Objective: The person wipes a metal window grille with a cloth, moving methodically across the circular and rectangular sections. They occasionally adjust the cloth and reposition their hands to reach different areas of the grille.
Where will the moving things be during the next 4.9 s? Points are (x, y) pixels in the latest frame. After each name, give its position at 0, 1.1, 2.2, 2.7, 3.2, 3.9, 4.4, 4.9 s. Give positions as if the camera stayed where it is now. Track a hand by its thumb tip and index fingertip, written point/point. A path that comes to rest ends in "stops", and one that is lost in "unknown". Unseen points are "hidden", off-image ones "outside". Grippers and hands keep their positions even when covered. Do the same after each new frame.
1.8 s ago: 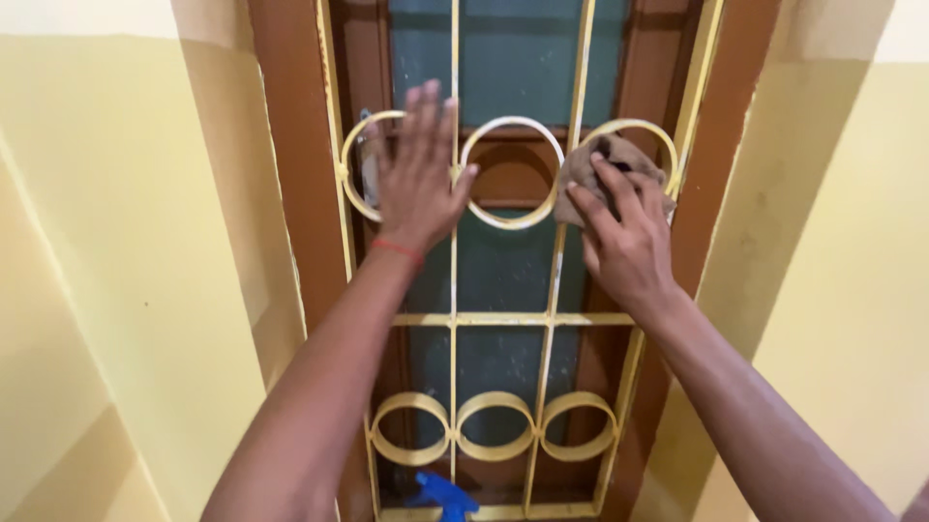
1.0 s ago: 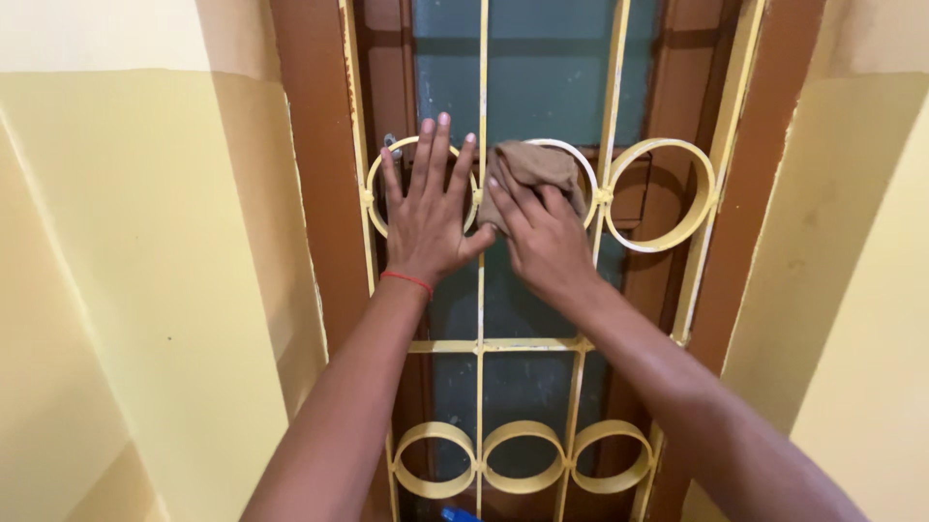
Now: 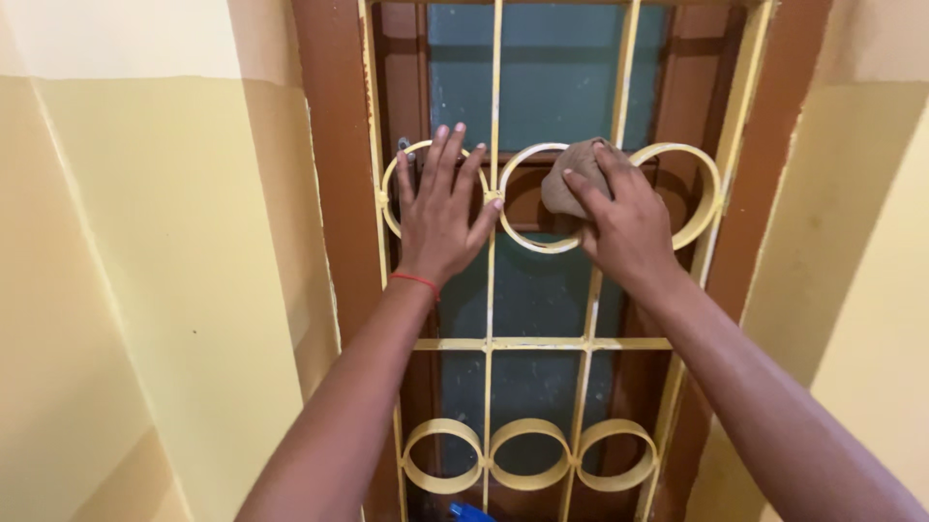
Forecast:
brown cleaning cloth: (584, 180) (568, 170) (568, 170) (580, 164) (552, 168) (536, 167) (565, 163) (583, 169)
left hand: (500, 198)/(480, 146) outside/(926, 516) (473, 203)/(452, 137) (471, 202)/(452, 136) (468, 206)/(452, 140) (461, 211)/(450, 139) stops
right hand: (589, 217)/(570, 170) (583, 196)/(564, 141) (571, 193)/(558, 139) (567, 192)/(559, 146) (548, 192)/(526, 152) (523, 190)/(500, 154) (537, 199)/(523, 148) (580, 197)/(568, 145)

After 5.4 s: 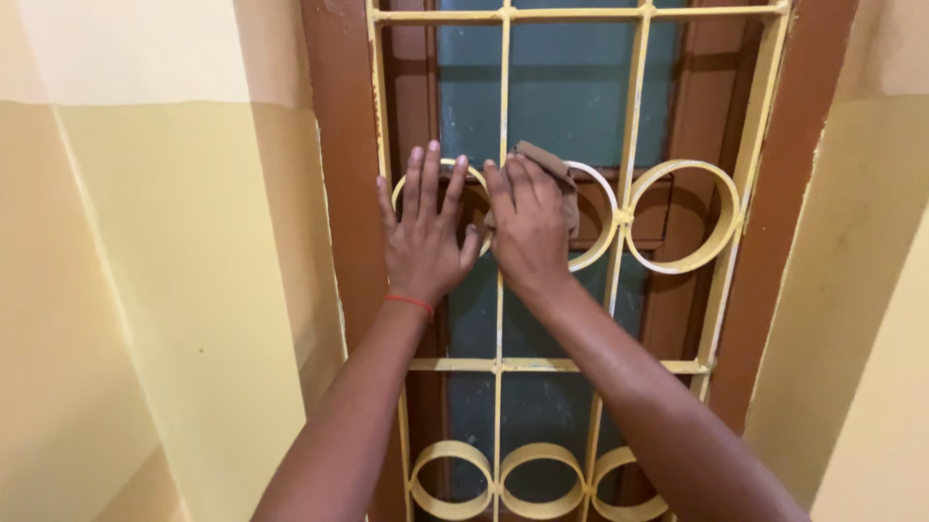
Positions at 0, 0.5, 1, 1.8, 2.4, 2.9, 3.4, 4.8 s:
brown cleaning cloth: (536, 188) (620, 232) (568, 173) (609, 240) (605, 203) (669, 189) (675, 188) (687, 276)
left hand: (470, 227)/(462, 154) (459, 232)/(470, 157) (463, 230)/(464, 158) (458, 232)/(463, 158) (463, 236)/(465, 161) (545, 224)/(538, 158) (539, 231)/(552, 165) (547, 241)/(553, 169)
right hand: (501, 204)/(493, 163) (611, 260)/(602, 213) (553, 206)/(546, 154) (589, 271)/(578, 255) (603, 245)/(583, 200) (638, 236)/(647, 184) (678, 225)/(672, 167) (684, 302)/(659, 278)

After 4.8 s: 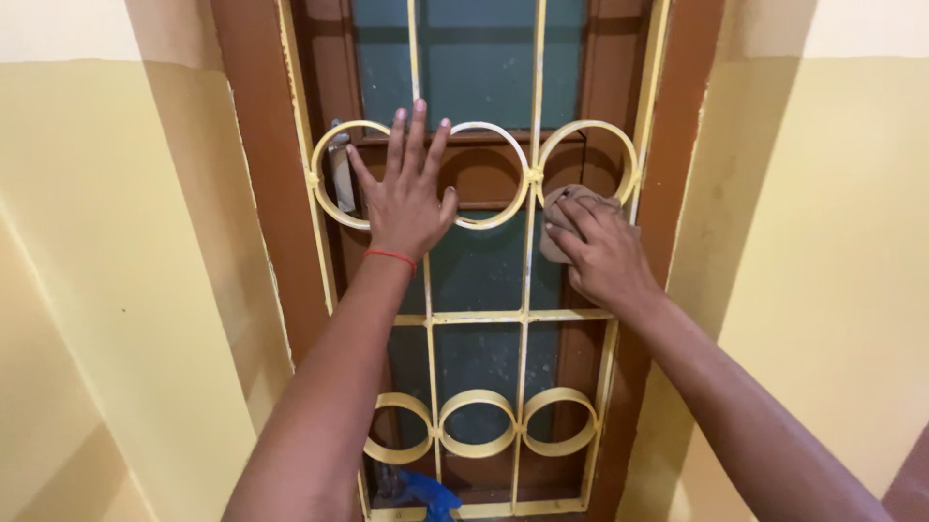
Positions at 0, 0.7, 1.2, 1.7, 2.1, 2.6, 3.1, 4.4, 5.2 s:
brown cleaning cloth: (578, 222) (644, 170) (613, 261) (632, 192) (617, 249) (630, 181) (622, 200) (500, 240) (434, 215)
left hand: (451, 193)/(447, 121) (456, 197)/(438, 136) (464, 223)/(450, 175) (460, 227)/(451, 179) (456, 230)/(447, 182) (459, 233)/(450, 185) (453, 236)/(444, 187) (367, 205)/(346, 144) (365, 211)/(344, 159)
right hand: (576, 246)/(553, 224) (619, 207)/(633, 146) (599, 288)/(604, 242) (611, 223)/(625, 170) (604, 277)/(619, 224) (611, 213)/(627, 158) (617, 223)/(620, 179) (512, 265)/(481, 222) (415, 250)/(392, 217)

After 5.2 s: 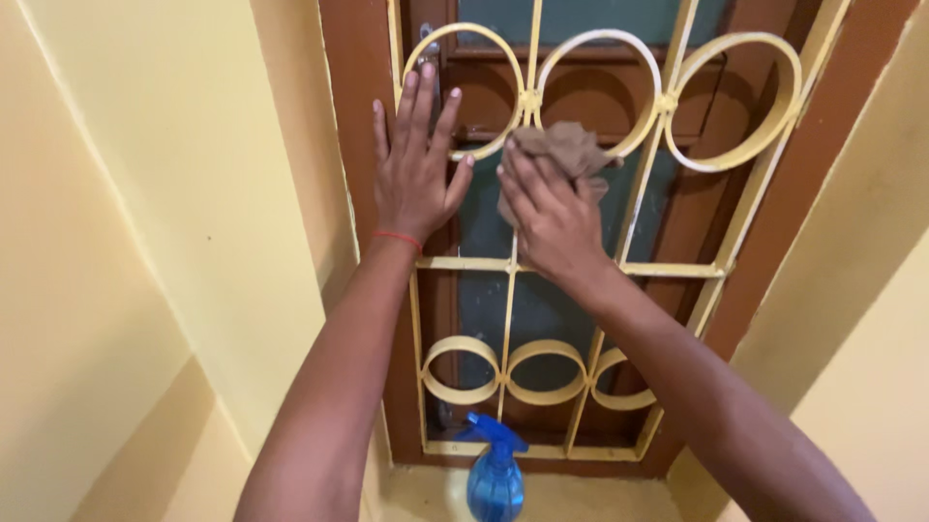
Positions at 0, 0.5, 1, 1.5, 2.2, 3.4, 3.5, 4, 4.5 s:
brown cleaning cloth: (553, 167) (553, 135) (546, 266) (566, 365) (561, 392) (602, 60) (578, 71) (550, 110) (431, 73)
left hand: (470, 157)/(456, 92) (468, 173)/(458, 110) (478, 188)/(463, 128) (572, 387)/(539, 324) (530, 382)/(523, 374) (482, 107)/(460, 21) (478, 110)/(457, 27) (437, 93)/(396, 17) (391, 97)/(339, 17)
right hand: (524, 207)/(504, 167) (538, 183)/(515, 142) (541, 303)/(511, 274) (572, 345)/(580, 324) (584, 370)/(595, 355) (584, 97)/(584, 19) (561, 102)/(547, 36) (538, 142)/(544, 77) (408, 115)/(386, 57)

